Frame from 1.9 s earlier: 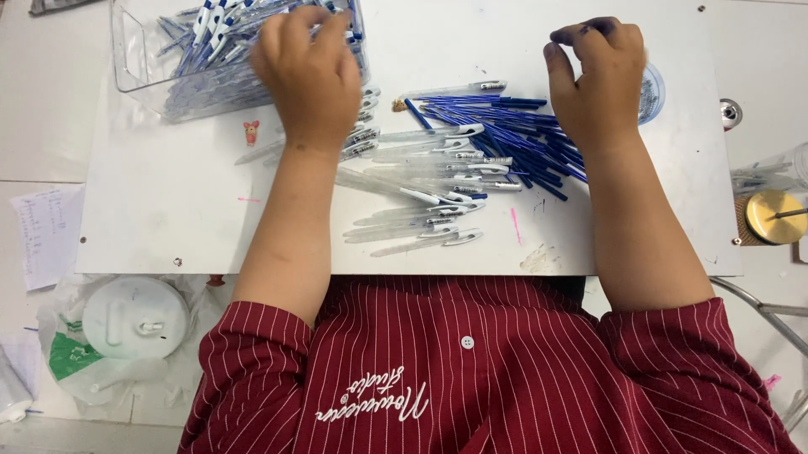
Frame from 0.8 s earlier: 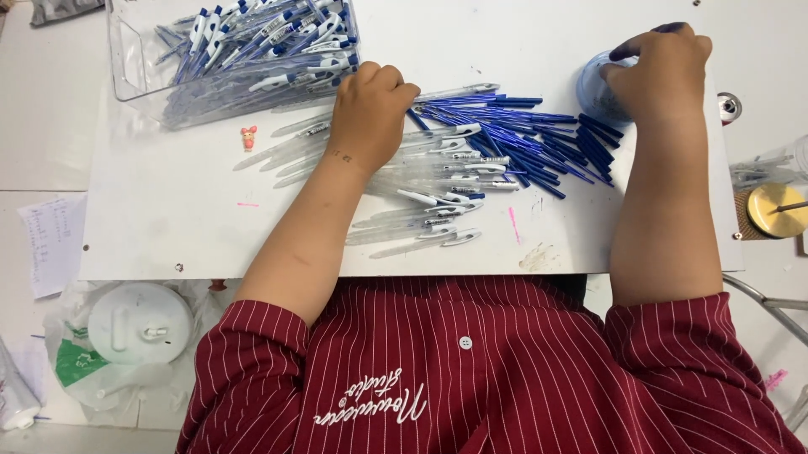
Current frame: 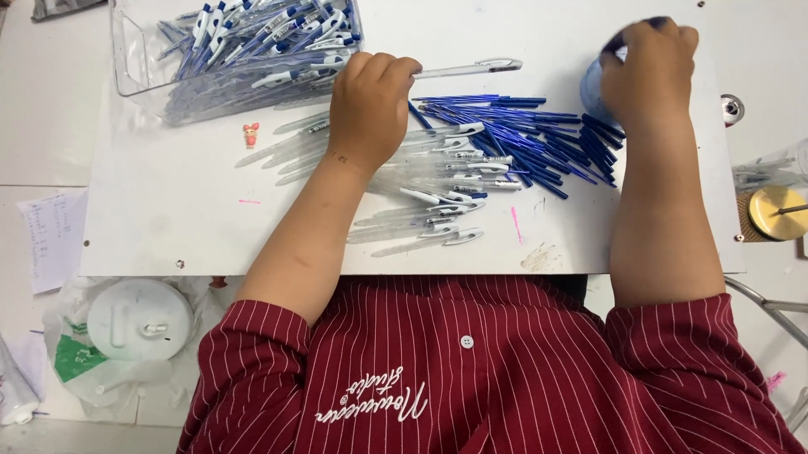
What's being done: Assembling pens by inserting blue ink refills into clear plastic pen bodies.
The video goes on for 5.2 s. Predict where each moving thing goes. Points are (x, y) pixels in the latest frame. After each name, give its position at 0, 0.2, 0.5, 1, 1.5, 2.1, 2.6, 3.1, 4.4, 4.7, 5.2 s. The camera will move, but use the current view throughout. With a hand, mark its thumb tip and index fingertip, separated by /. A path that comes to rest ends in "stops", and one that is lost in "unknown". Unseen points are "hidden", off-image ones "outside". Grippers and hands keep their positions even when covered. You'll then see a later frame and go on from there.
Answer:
clear pen body with white clip: (460, 69) (461, 66) (464, 66) (467, 70) (476, 81) (459, 66) (458, 68) (456, 70) (450, 60) (452, 71) (454, 71)
thin blue ink refill: hidden hidden hidden hidden hidden hidden hidden (528, 54) (438, 68) (440, 76) (441, 76)
left hand: (398, 80)/(416, 73) (407, 83)/(419, 71) (409, 83)/(421, 72) (409, 84)/(424, 76) (422, 98)/(441, 81) (422, 91)/(427, 84) (420, 91)/(427, 82) stops
right hand: (610, 53)/(608, 49) (561, 52)/(554, 45) (538, 63)/(533, 55) (539, 64)/(536, 54) (539, 62)/(533, 58) (506, 95)/(504, 85) (508, 95)/(507, 88) (544, 60)/(538, 54) (528, 107)/(525, 97) (529, 117)/(531, 101) (543, 65)/(539, 60)

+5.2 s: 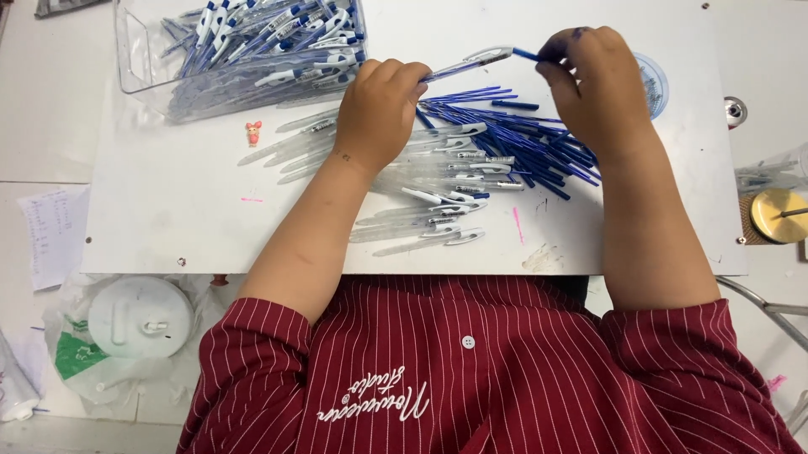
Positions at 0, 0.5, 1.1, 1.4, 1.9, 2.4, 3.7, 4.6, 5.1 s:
dark blue pen plunger: (530, 55) (518, 72) (532, 50) (523, 69) (525, 60) hidden hidden hidden hidden
clear pen body with white clip: hidden hidden hidden hidden hidden (339, 107) (351, 108) (455, 97) (457, 101)
left hand: (418, 86)/(425, 78) (417, 85)/(430, 77) (423, 88)/(432, 77) (422, 91)/(436, 78) (418, 85)/(434, 69) (258, 62)/(270, 29) (352, 107)/(370, 106) (447, 102)/(452, 92) (450, 107)/(458, 97)
right hand: (545, 65)/(541, 60) (535, 70)/(525, 67) (548, 54)/(540, 61) (532, 76)/(523, 70) (534, 71)/(528, 51) (633, 33)/(617, 15) (628, 84)/(620, 74) (493, 97)/(489, 90) (486, 102)/(486, 94)

